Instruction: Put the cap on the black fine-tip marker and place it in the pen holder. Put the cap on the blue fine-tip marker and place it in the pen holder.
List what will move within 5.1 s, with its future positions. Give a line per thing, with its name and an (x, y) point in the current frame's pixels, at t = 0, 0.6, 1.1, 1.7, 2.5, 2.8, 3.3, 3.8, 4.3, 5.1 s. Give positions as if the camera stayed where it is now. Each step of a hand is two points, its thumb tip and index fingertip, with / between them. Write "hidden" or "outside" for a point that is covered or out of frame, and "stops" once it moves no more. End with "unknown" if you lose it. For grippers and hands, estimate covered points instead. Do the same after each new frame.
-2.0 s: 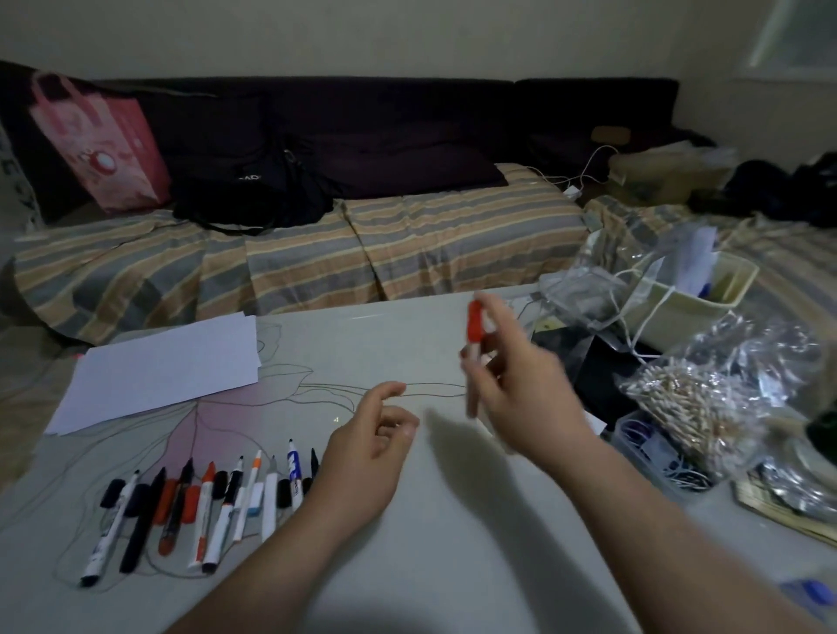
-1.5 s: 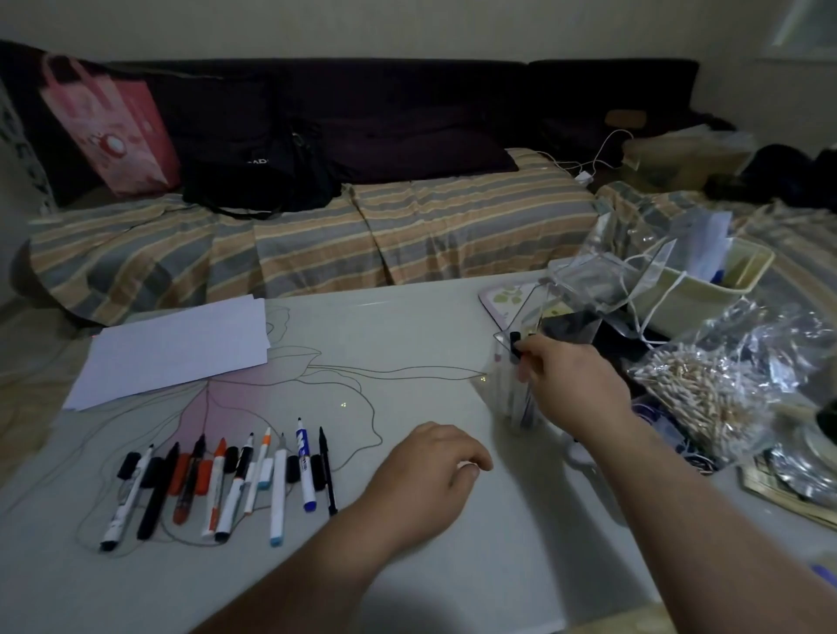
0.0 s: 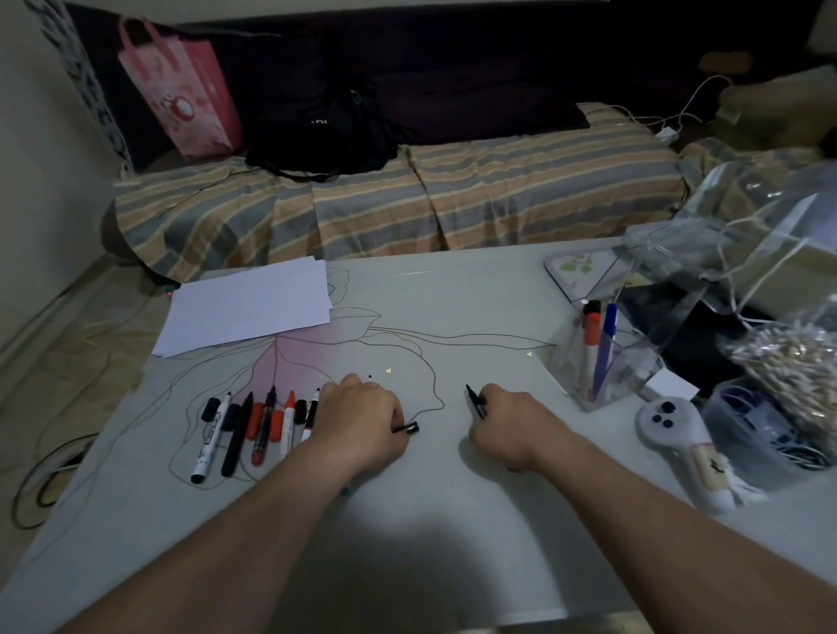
black fine-tip marker: (481, 408) (512, 343) (504, 356) (484, 360) (687, 278) (632, 335) hidden hidden hidden hidden
slim black marker cap: (408, 429) (426, 365) (440, 355) (452, 356) (701, 235) (622, 303) hidden hidden hidden hidden
blue and white marker: (394, 432) (394, 432) (394, 432) (394, 432) (394, 432) (394, 432) (394, 432) (363, 410) (452, 396) (485, 351)
black marker cap: (359, 425) (359, 425) (359, 425) (359, 425) (359, 425) (359, 425) (359, 425) (359, 425) (370, 403) (406, 363)
left hand: (405, 428)/(397, 427) (415, 376)/(434, 363) (421, 366)/(444, 350) (440, 362)/(460, 351) (527, 387)/(548, 362) (531, 429)/(554, 428) (344, 380)/(383, 366) (341, 400)/(352, 396) (391, 417)/(371, 395) (408, 377)/(416, 353)
right hand: (484, 424)/(487, 415) (495, 348)/(487, 346) (478, 356)/(471, 357) (465, 366)/(461, 362) (639, 272)/(673, 208) (608, 328)/(591, 324) (471, 403)/(450, 395) (376, 451)/(380, 442) (468, 416)/(472, 401) (476, 358)/(468, 354)

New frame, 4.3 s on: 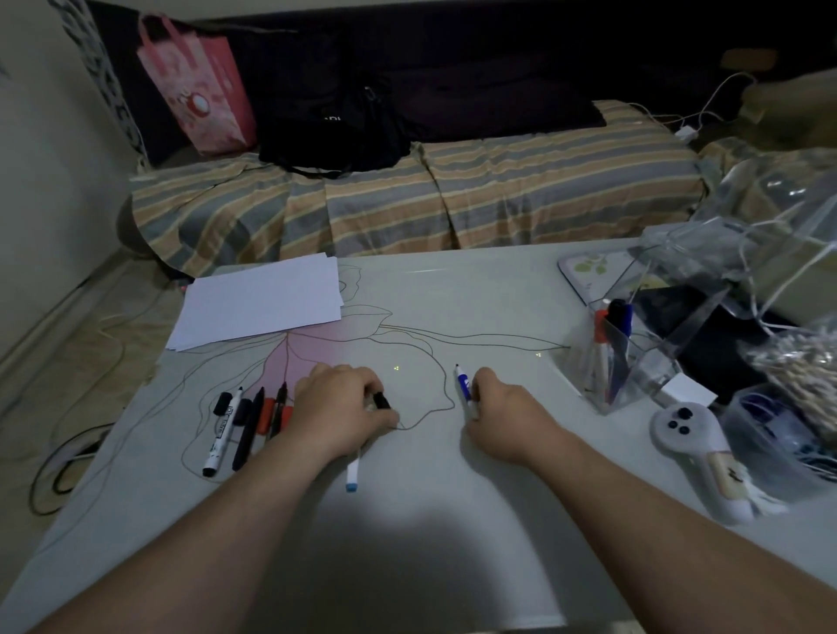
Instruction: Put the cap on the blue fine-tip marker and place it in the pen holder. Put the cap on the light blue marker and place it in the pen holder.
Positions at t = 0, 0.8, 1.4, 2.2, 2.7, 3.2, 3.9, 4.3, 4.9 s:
blue and white marker: (468, 399) (506, 355) (501, 365) (532, 345) (543, 376) (714, 275) hidden hidden hidden
black marker cap: (381, 401) (418, 362) (428, 368) (439, 361) (449, 356) (705, 242) (617, 312) stops
white marker with light blue end: (353, 468) (353, 468) (353, 468) (353, 468) (353, 468) (353, 468) (353, 468) (326, 447) (438, 439)
left hand: (401, 416)/(381, 394) (419, 376)/(428, 353) (433, 375)/(445, 353) (445, 345)/(433, 371) (447, 313)/(445, 340) (471, 400)/(485, 391) (313, 395)/(347, 386) (299, 407)/(324, 397) (360, 435)/(352, 409)
right hand: (479, 417)/(483, 402) (489, 359)/(481, 355) (480, 369)/(476, 363) (467, 373)/(463, 369) (477, 359)/(471, 358) (675, 270)/(678, 261) (530, 338)/(517, 316) (336, 490)/(341, 466) (425, 462)/(433, 453)

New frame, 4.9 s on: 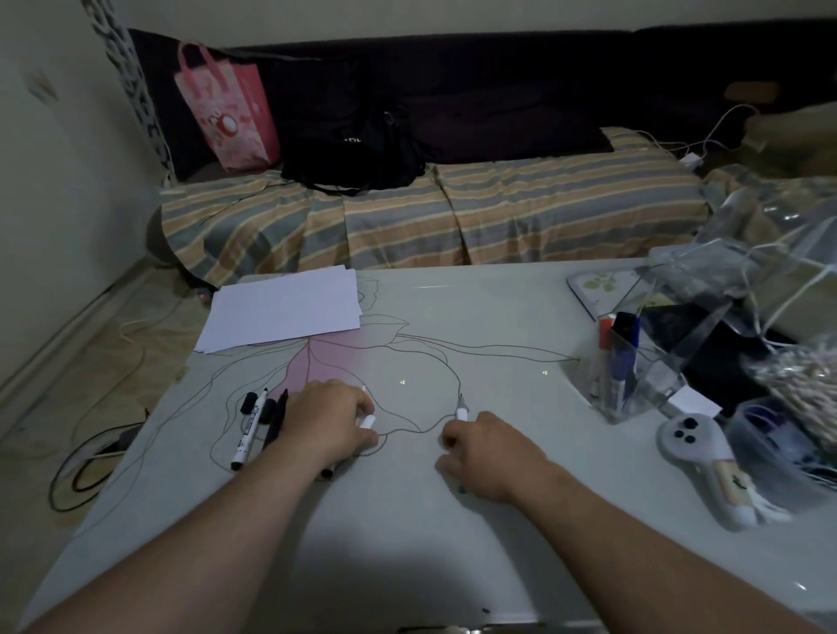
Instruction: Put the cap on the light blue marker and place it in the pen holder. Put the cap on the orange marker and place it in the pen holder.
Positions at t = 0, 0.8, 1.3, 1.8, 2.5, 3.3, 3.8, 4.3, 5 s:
white marker with light blue end: (462, 431) (510, 357) (504, 367) (497, 373) (500, 385) (623, 371) stops
white and light blue marker cap: (368, 422) (418, 353) (446, 366) (456, 374) (471, 372) (626, 333) stops
thin orange and white marker: (358, 418) (358, 418) (358, 418) (358, 418) (358, 418) (358, 418) (358, 418) (357, 418) (431, 418)
left hand: (380, 435)/(372, 411) (424, 360)/(417, 345) (447, 375)/(453, 360) (462, 381)/(466, 370) (490, 378)/(484, 371) (542, 443)/(548, 435) (328, 395)/(363, 382) (333, 407)/(349, 398) (356, 427)/(360, 409)
right hand: (442, 463)/(449, 455) (506, 365)/(496, 353) (498, 370)/(490, 360) (488, 377)/(495, 378) (491, 391)/(484, 381) (646, 334)/(625, 314) (451, 417)/(434, 407) (356, 453)/(354, 434) (448, 426)/(441, 421)

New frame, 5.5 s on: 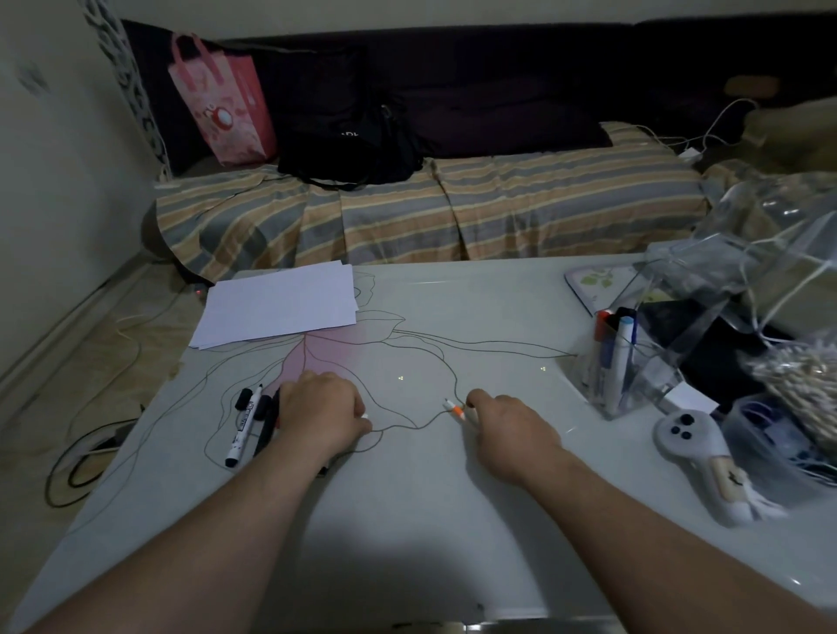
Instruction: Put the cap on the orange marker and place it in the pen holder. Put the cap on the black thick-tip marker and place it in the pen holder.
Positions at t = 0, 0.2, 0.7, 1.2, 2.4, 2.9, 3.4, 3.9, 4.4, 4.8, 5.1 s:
thin orange and white marker: (467, 417) (488, 405) (507, 364) (502, 373) (671, 288) (643, 341) hidden hidden hidden hidden hidden
small white marker cap: (364, 417) (383, 407) (442, 376) (458, 374) (695, 253) (656, 310) hidden hidden hidden hidden hidden
black and white thick-tip marker: (339, 427) (339, 427) (339, 427) (339, 427) (339, 427) (339, 427) (331, 417) (323, 408) (392, 398) (445, 396) (495, 376)
black marker cap: (328, 405) (328, 405) (328, 405) (328, 405) (328, 405) (328, 405) (328, 405) (328, 405) (326, 402) (363, 404) (403, 398)
left hand: (375, 420)/(360, 411) (386, 410)/(381, 408) (439, 389)/(447, 375) (456, 383)/(464, 370) (528, 430)/(533, 412) (517, 427)/(525, 414) (418, 399)/(432, 400) (276, 398)/(303, 388) (335, 406)/(327, 393) (362, 410)/(375, 399) (413, 408)/(416, 399)
right hand: (485, 432)/(473, 413) (507, 425)/(488, 410) (492, 359)/(487, 367) (489, 373)/(484, 371) (664, 274)/(656, 273) (646, 324)/(645, 311) (553, 334)/(544, 322) (320, 455)/(324, 427) (401, 426)/(401, 420) (466, 426)/(458, 415) (510, 396)/(497, 372)

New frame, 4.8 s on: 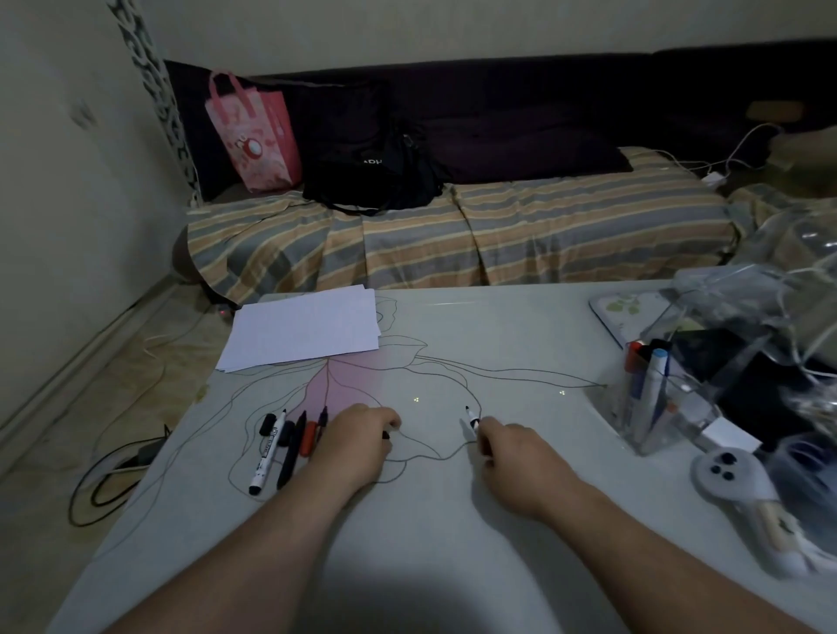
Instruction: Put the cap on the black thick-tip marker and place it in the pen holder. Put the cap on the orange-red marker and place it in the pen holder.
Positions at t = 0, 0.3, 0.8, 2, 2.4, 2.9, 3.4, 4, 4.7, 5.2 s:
black and white thick-tip marker: (479, 433) (533, 416) (539, 402) (534, 415) (640, 351) (697, 386) hidden hidden hidden hidden
black marker cap: (387, 433) (429, 428) (455, 399) hidden (580, 326) (671, 350) (674, 364) stops
orange-red and white marker: (348, 455) (348, 455) (348, 455) (348, 455) (348, 455) (348, 455) (355, 451) (361, 447) (492, 418) (517, 405)
orange-red marker cap: (329, 445) (329, 445) (329, 445) (329, 445) (329, 445) (329, 445) (328, 444) (326, 442) (398, 412) (434, 399)
left hand: (386, 439)/(399, 427) (439, 439)/(441, 430) (458, 416)/(468, 393) (484, 405)/(482, 412) (513, 399)/(519, 362) (571, 461)/(592, 461) (413, 424)/(428, 422) (338, 456)/(332, 421) (395, 421)/(408, 408) (429, 407)/(442, 389)
right hand: (494, 459)/(484, 448) (540, 430)/(525, 404) (523, 409)/(515, 401) (502, 415)/(503, 412) (588, 353)/(584, 344) (687, 365)/(664, 335) (529, 404)/(506, 385) (350, 477)/(362, 465) (483, 421)/(496, 404) (505, 399)/(498, 404)

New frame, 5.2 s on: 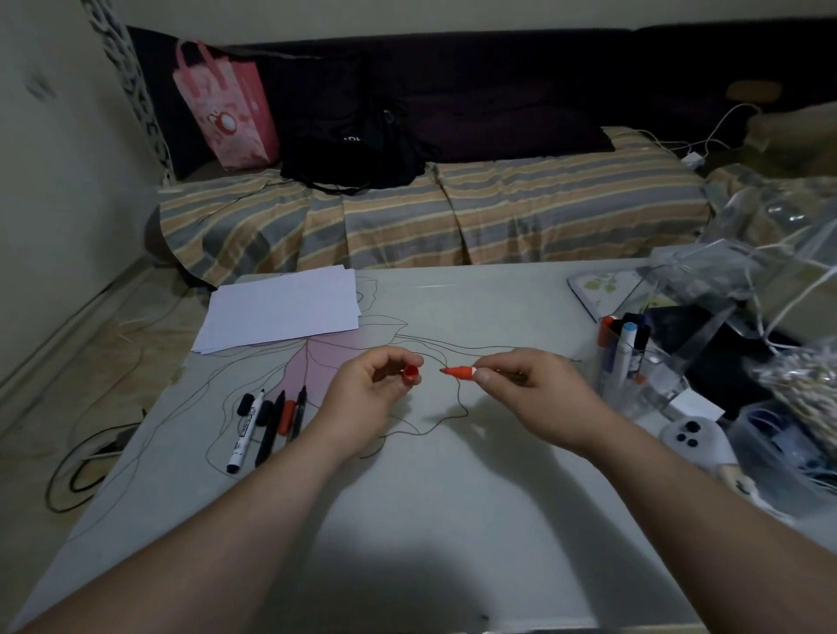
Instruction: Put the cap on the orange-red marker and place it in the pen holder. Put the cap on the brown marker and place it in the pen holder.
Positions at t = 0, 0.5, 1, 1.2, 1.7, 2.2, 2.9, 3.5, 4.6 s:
orange-red and white marker: (487, 375) (487, 369) (479, 367) (471, 376) (468, 380) (672, 306) (645, 377) (629, 388) (629, 388)
orange-red marker cap: (409, 374) (425, 366) (433, 365) (443, 374) (448, 376) (680, 258) (657, 319) (641, 360) (641, 360)
dark brown marker with red end: (297, 417) (297, 417) (297, 417) (297, 417) (297, 417) (297, 417) (297, 417) (297, 417) (470, 421)
reddish-brown marker cap: (285, 417) (285, 417) (285, 417) (285, 417) (285, 417) (285, 417) (285, 417) (285, 417) (365, 412)
left hand: (406, 382)/(418, 365) (416, 372)/(435, 355) (423, 369)/(443, 353) (436, 369)/(448, 378) (462, 372)/(458, 382) (535, 422)/(545, 411) (506, 436)/(519, 433) (239, 409)/(272, 385) (369, 422)/(371, 413)
right hand: (478, 372)/(472, 377) (475, 370)/(475, 363) (470, 368)/(470, 361) (458, 375)/(457, 373) (464, 384)/(468, 380) (669, 283)/(669, 270) (645, 339)/(631, 339) (319, 467)/(317, 424) (473, 433)/(462, 411)

